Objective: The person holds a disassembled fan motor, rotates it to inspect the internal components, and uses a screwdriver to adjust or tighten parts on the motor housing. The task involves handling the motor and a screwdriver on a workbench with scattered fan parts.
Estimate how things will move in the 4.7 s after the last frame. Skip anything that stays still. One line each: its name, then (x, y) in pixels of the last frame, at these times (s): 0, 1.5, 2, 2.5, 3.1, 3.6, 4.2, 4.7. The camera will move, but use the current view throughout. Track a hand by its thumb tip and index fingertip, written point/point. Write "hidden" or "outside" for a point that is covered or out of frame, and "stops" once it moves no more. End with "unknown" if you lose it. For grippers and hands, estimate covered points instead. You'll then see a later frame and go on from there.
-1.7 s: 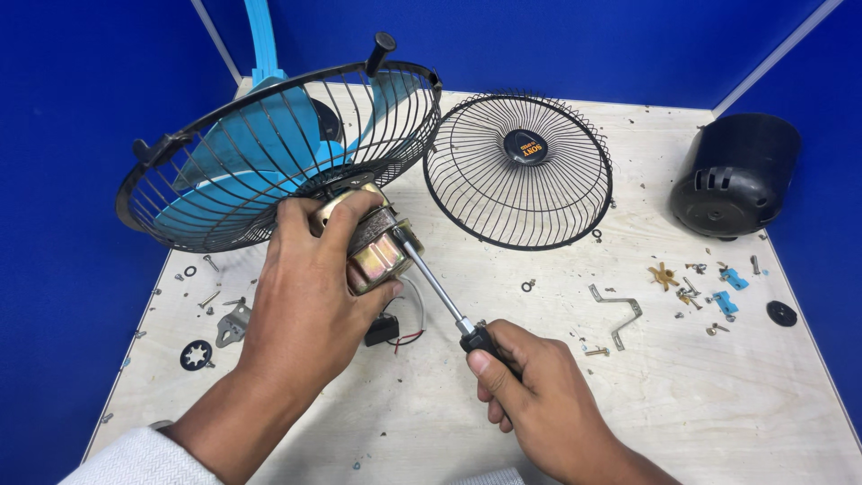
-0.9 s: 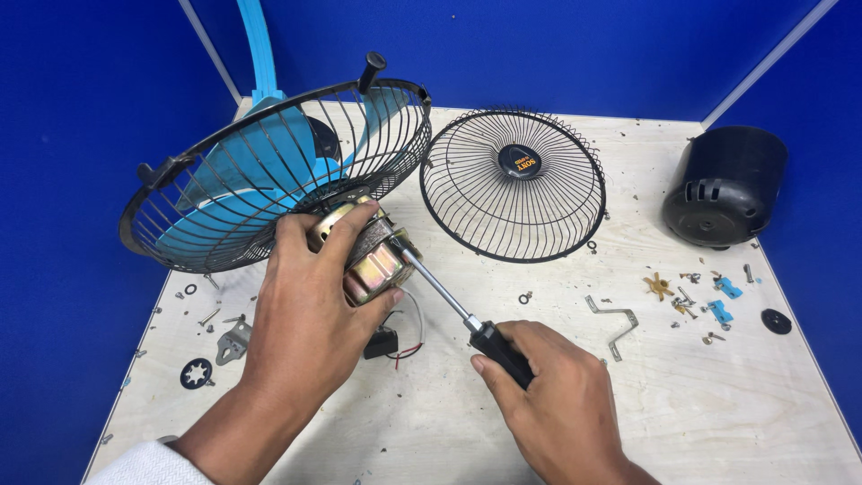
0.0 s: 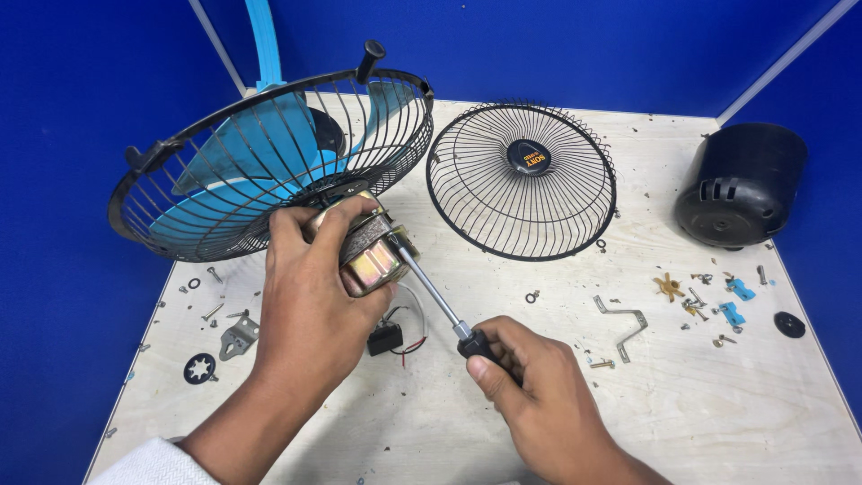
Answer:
fan motor with black wire guard and blue blades: (302, 182) (306, 191) (305, 193) (302, 186) (307, 182) (307, 185) (323, 182) (319, 185)
black-handled screwdriver: (470, 342) (479, 339) (473, 344) (479, 346) (490, 340) (487, 346) (484, 362) (496, 340)
right hand: (468, 365)/(470, 358) (472, 360)/(490, 334) (474, 359)/(473, 341) (467, 335)/(453, 334) (466, 329)/(478, 331) (456, 328)/(461, 337) (488, 376)/(483, 392) (489, 348)/(496, 359)

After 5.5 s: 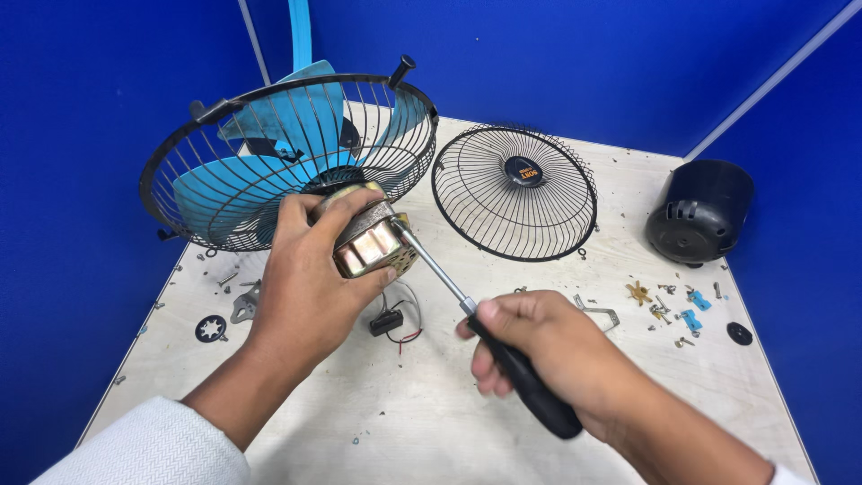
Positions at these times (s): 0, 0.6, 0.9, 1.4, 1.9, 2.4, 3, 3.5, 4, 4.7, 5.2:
fan motor with black wire guard and blue blades: (317, 175) (323, 168) (320, 172) (315, 165) (324, 164) (319, 171) (317, 161) (310, 160) (322, 154) (392, 164) (430, 197)
black-handled screwdriver: (483, 326) (449, 346) (480, 341) (494, 320) (474, 332) (491, 326) (502, 316) (505, 313) (534, 318) (704, 359) (697, 347)
left hand: (392, 278)/(376, 189) (392, 284)/(382, 194) (394, 282)/(378, 187) (397, 268)/(376, 180) (398, 275)/(384, 184) (399, 276)/(380, 181) (402, 267)/(383, 177) (401, 264)/(385, 180) (408, 253)/(348, 146) (269, 107)/(317, 84) (272, 133)/(354, 119)
right hand: (477, 303)/(465, 332) (471, 300)/(415, 357) (493, 362)/(491, 352) (488, 299)/(468, 341) (489, 277)/(424, 327) (517, 350)/(500, 340) (505, 288)/(478, 336) (489, 296)/(507, 352) (513, 315)/(527, 363) (693, 378)/(720, 371) (677, 330)/(700, 310)

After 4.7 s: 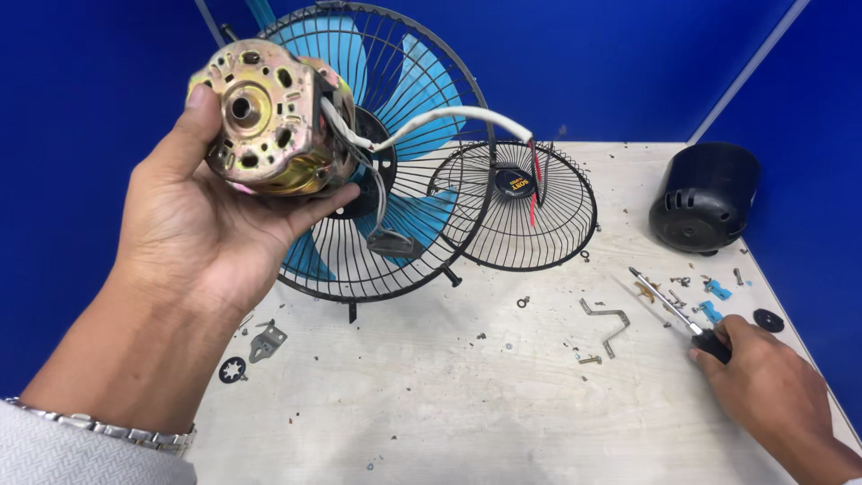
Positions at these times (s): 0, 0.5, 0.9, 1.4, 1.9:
fan motor with black wire guard and blue blades: (337, 145) (385, 182) (359, 197) (371, 214) (325, 203)
black-handled screwdriver: (706, 339) (683, 318) (697, 326) stops
left hand: (201, 90)/(261, 78) (220, 123)/(305, 113) (191, 121)/(284, 119) (233, 139)/(317, 140) (205, 197)/(295, 170)
right hand: (696, 361)/(726, 352) (662, 304)/(687, 284) (467, 320)/(450, 290) (548, 285)/(520, 278) (510, 289)/(491, 274)

